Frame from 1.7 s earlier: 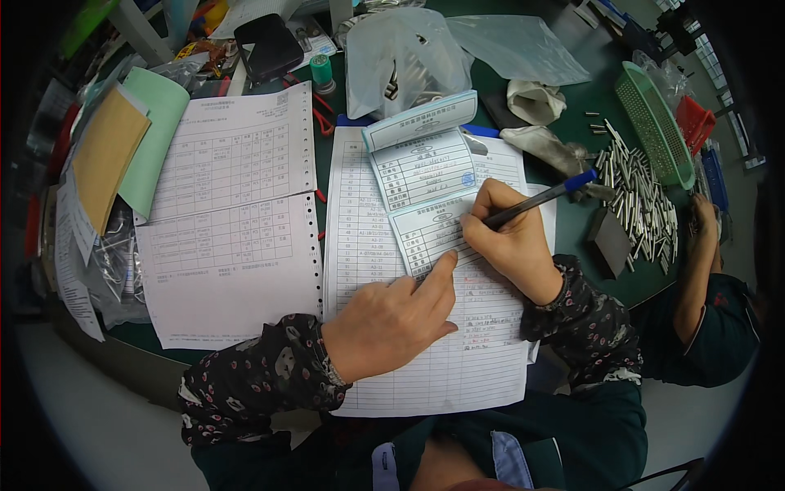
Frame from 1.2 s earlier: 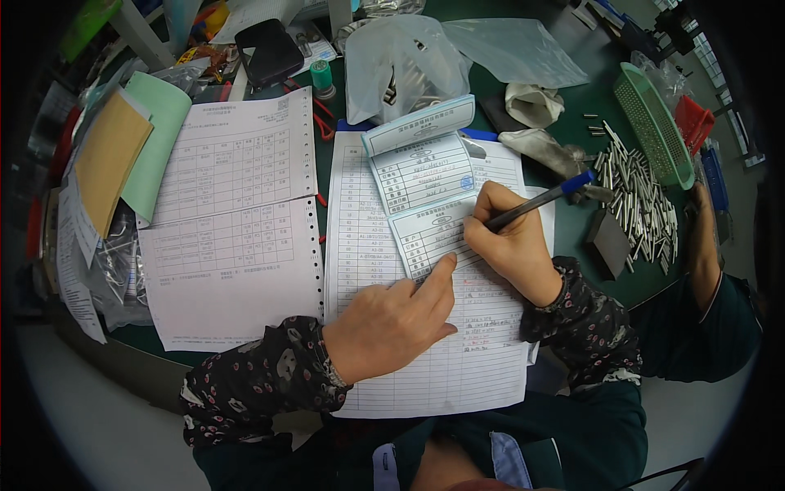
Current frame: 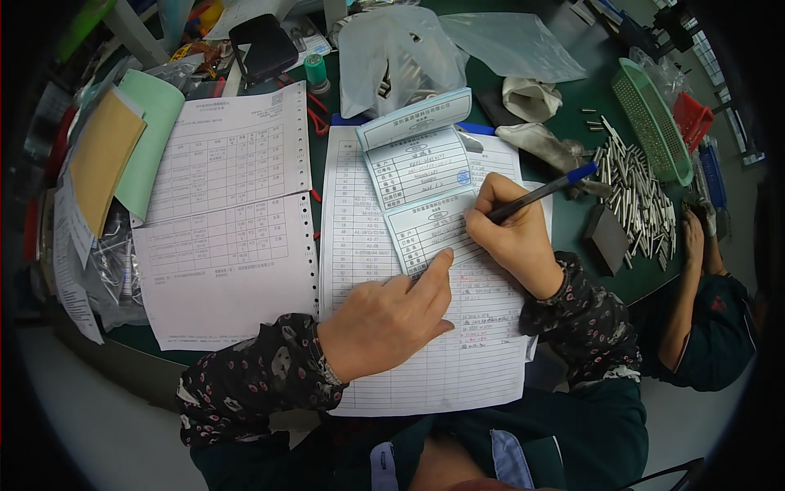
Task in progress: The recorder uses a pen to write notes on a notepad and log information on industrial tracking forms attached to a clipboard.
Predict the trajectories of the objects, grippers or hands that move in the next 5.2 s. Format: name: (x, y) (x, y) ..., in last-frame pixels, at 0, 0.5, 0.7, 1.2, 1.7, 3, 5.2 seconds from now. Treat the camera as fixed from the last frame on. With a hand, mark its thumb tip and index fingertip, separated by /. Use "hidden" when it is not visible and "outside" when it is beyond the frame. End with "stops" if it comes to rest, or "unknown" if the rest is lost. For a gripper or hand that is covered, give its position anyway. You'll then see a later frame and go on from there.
right hand: (469, 216)/(488, 222) (471, 217)/(487, 222) (473, 217)/(490, 222) (474, 214)/(493, 220) (478, 213)/(497, 219) (452, 225)/(474, 230) unknown

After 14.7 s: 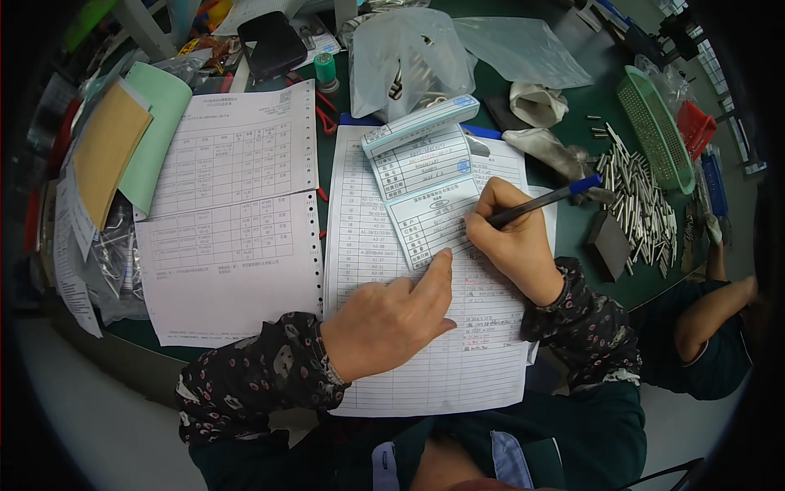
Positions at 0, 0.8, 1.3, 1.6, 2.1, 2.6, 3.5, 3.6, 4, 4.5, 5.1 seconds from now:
black pen with blue cap: (535, 204) (527, 214) (529, 212) (528, 212) (530, 212) (533, 210) (535, 205) (533, 205) (535, 202) (534, 200) (529, 240)
light blue label notepad: (428, 183) (427, 181) (427, 181) (427, 182) (427, 181) (427, 181) (427, 182) (427, 182) (427, 182) (426, 181) (448, 220)
right hand: (467, 222)/(487, 226) (458, 234)/(480, 236) (460, 235)/(480, 238) (460, 234)/(480, 237) (463, 231)/(482, 234) (464, 229)/(483, 232) (470, 224)/(490, 230) (467, 228)/(487, 232) (470, 225)/(490, 229) (472, 221)/(491, 227) (524, 187)/(516, 167)

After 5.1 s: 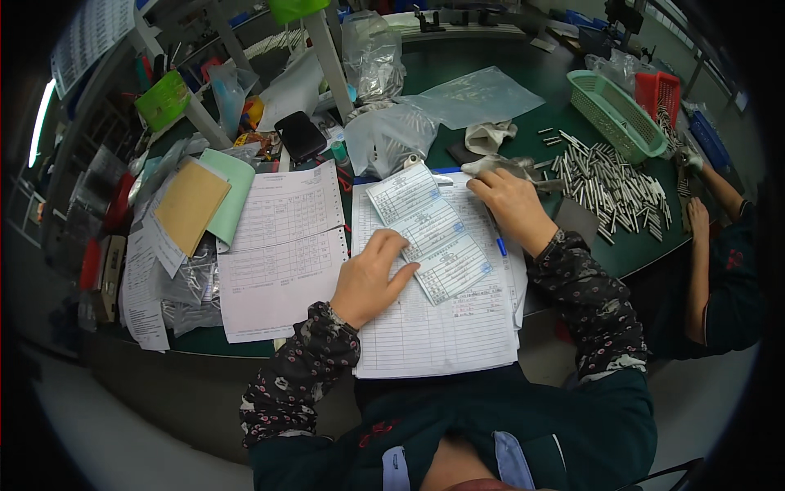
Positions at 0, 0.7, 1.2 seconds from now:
light blue label notepad: (429, 231) (338, 249) (243, 391)
left hand: (414, 268)/(403, 248) (322, 253)/(310, 219) (227, 402)/(216, 387)
right hand: (488, 198)/(476, 185) (492, 248)/(477, 233) (535, 313)/(521, 342)

